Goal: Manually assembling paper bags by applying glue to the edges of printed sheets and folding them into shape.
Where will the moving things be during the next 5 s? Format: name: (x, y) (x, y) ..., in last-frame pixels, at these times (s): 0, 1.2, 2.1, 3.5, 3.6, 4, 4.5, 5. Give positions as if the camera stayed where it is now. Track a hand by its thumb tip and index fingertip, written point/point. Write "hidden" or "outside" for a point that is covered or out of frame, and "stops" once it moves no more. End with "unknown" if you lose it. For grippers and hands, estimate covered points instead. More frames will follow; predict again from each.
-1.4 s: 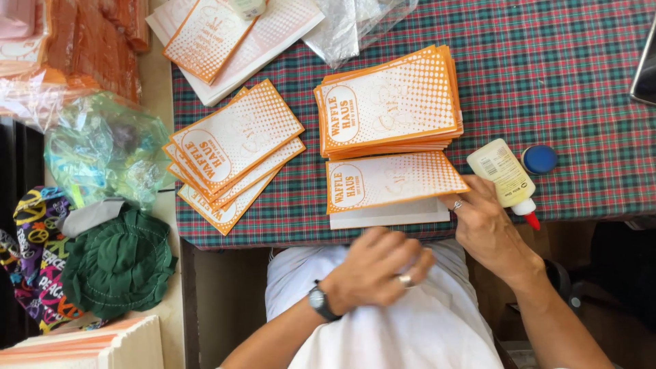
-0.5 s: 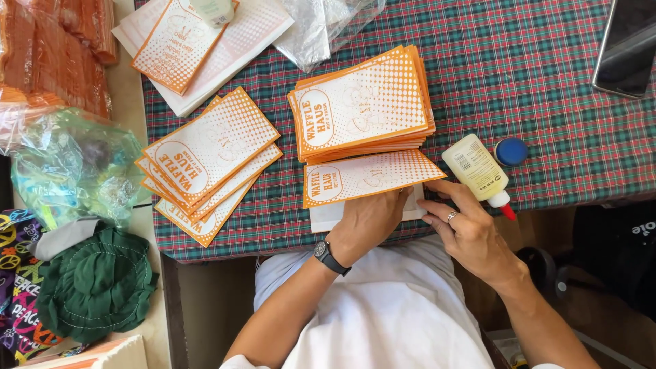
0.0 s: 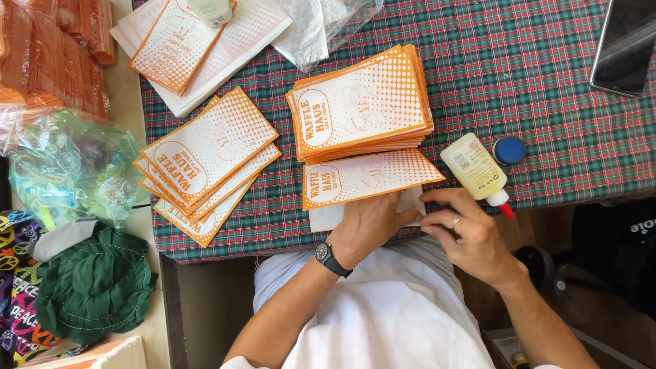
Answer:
glue bottle with red nozzle: (475, 169) (479, 168) (477, 156) (500, 196) (494, 199) (466, 206) (358, 232) (478, 182)
left hand: (422, 207)/(400, 182) (421, 194)/(406, 153) (410, 206)/(386, 184) (408, 215)/(384, 194) (407, 215)/(395, 175) (390, 216)/(383, 195) (392, 167)/(393, 186) (402, 248)/(403, 238)
right hand: (421, 224)/(418, 222) (476, 178)/(486, 159) (470, 170)/(491, 146) (496, 208)/(515, 185) (491, 211)/(507, 187) (462, 216)/(479, 197) (356, 237)/(370, 214) (493, 174)/(505, 150)

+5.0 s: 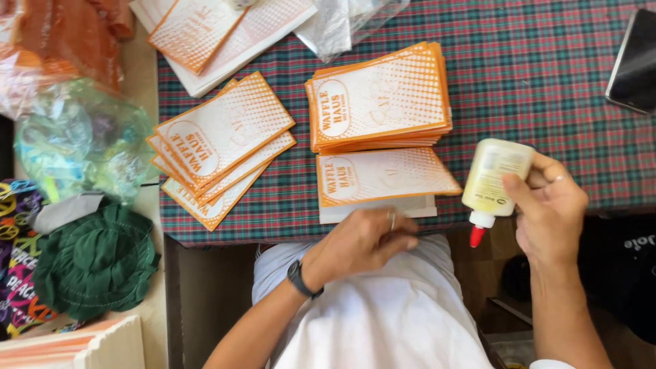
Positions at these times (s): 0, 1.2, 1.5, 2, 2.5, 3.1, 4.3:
left hand: (414, 242)/(415, 233) (343, 220)/(351, 214) (343, 220)/(350, 214) (343, 217)/(349, 213) (346, 225)/(348, 217) (398, 183)/(402, 178) (393, 245)/(393, 192)
right hand: (507, 177)/(520, 154) (433, 212)/(428, 213) (433, 212)/(427, 213) (434, 212)/(425, 212) (425, 213)/(420, 172) (436, 215)/(424, 159) (440, 235)/(427, 159)

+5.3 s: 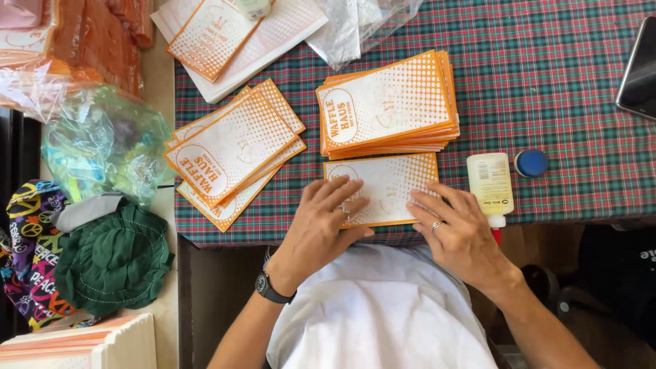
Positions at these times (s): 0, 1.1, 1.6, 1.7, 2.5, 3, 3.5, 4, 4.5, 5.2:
glue bottle with red nozzle: (491, 187) (491, 187) (491, 187) (491, 187) (491, 187) (491, 187) (533, 167) (502, 163) (501, 183) (515, 210)
orange and white Waffle Haus paper bag: (382, 190) (391, 185) (389, 171) (389, 171) (386, 169) (388, 167) (384, 159) (382, 157) (384, 163) (382, 165)
left hand: (371, 231)/(368, 203) (370, 200)/(373, 178) (406, 192)/(415, 179) (405, 185)/(416, 178) (431, 224)/(430, 163) (432, 235)/(432, 164) (433, 220)/(415, 156) (427, 231)/(414, 149) (421, 244)/(416, 150) (421, 223)/(413, 153)
right hand: (415, 221)/(407, 209) (447, 206)/(419, 206) (463, 208)/(431, 180) (453, 214)/(434, 197) (452, 208)/(442, 205) (470, 211)/(490, 188) (502, 186)/(524, 155) (475, 173)/(503, 163) (478, 196)/(503, 185) (493, 226)/(519, 207)

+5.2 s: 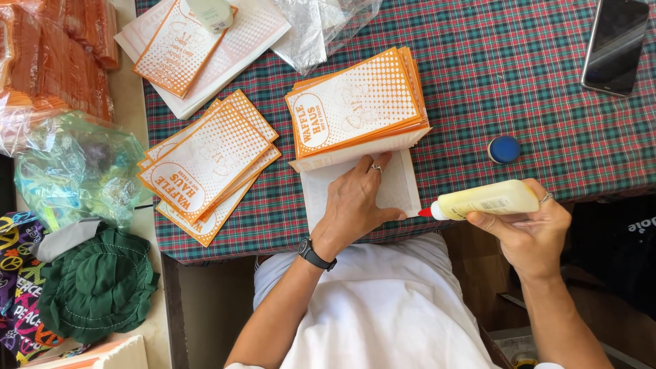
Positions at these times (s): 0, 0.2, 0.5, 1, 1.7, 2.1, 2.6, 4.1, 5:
glue bottle with red nozzle: (486, 201) (477, 202) (434, 211) (356, 221) (462, 166) stops
orange and white Waffle Haus paper bag: (358, 166) (358, 166) (356, 158) (356, 155) (362, 189) stops
left hand: (403, 220)/(388, 152) (399, 218)/(387, 154) (383, 195)/(386, 166) (379, 166)/(389, 171) (361, 248)/(370, 242) (332, 230)/(339, 224) (332, 230)/(336, 223) (395, 179)/(395, 170) (379, 227)/(315, 163)
right hand: (471, 217)/(495, 196) (463, 215)/(485, 199) (424, 222)/(445, 204) (351, 235)/(363, 211) (478, 164)/(493, 146) (423, 216)/(417, 207) (420, 216)/(418, 211) (426, 212)/(405, 164) (432, 245)/(403, 161)

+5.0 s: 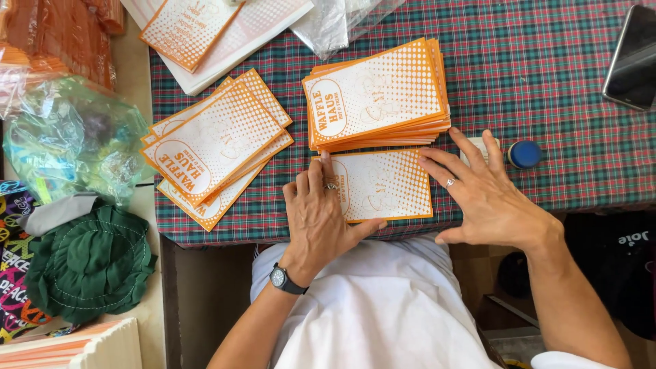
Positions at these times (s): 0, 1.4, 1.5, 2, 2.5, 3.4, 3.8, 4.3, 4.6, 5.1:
orange and white Waffle Haus paper bag: (376, 186) (226, 133) stops
orange and white Waffle Haus paper bag: (373, 92) (378, 184) (377, 184) (379, 184) (385, 177) (394, 172) (394, 176) stops
left hand: (389, 223)/(327, 152) (371, 222)/(372, 208) (365, 217)/(369, 209) (372, 214)/(371, 210) (395, 220)/(387, 217) (336, 193)/(353, 187) (342, 204)/(337, 203) (345, 210)/(335, 202) (344, 211)/(336, 201) (352, 223)/(343, 200)
right hand: (438, 244)/(418, 157) (462, 209)/(435, 183) (473, 206)/(445, 183) (480, 201)/(458, 195) (431, 197)/(402, 202) (365, 239)/(348, 218) (359, 237)/(343, 216) (364, 234)/(343, 217) stops

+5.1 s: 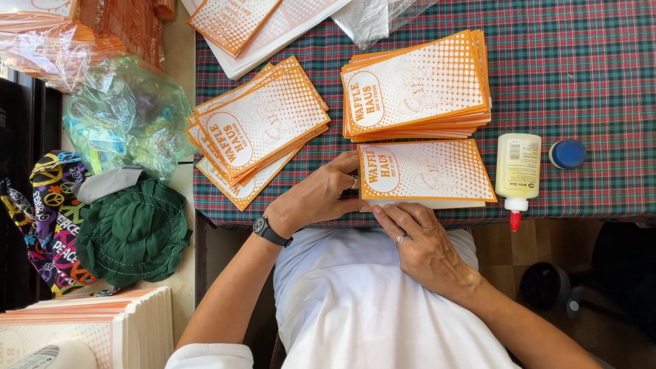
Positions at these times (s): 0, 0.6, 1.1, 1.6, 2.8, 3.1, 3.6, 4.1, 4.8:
left hand: (381, 213)/(373, 190) (380, 212)/(372, 190) (382, 208)/(386, 180) (383, 207)/(400, 187) (378, 211)/(398, 208) (373, 212)/(389, 211) (378, 214)/(394, 213) (384, 210)/(389, 204) (389, 210)/(387, 204)
right hand: (393, 224)/(373, 210) (424, 224)/(400, 209) (434, 224)/(397, 209) (461, 226)/(442, 210) (449, 231)/(418, 211) (447, 231)/(417, 213) (447, 232)/(420, 214) (435, 234)/(409, 216) (435, 233)/(408, 215)

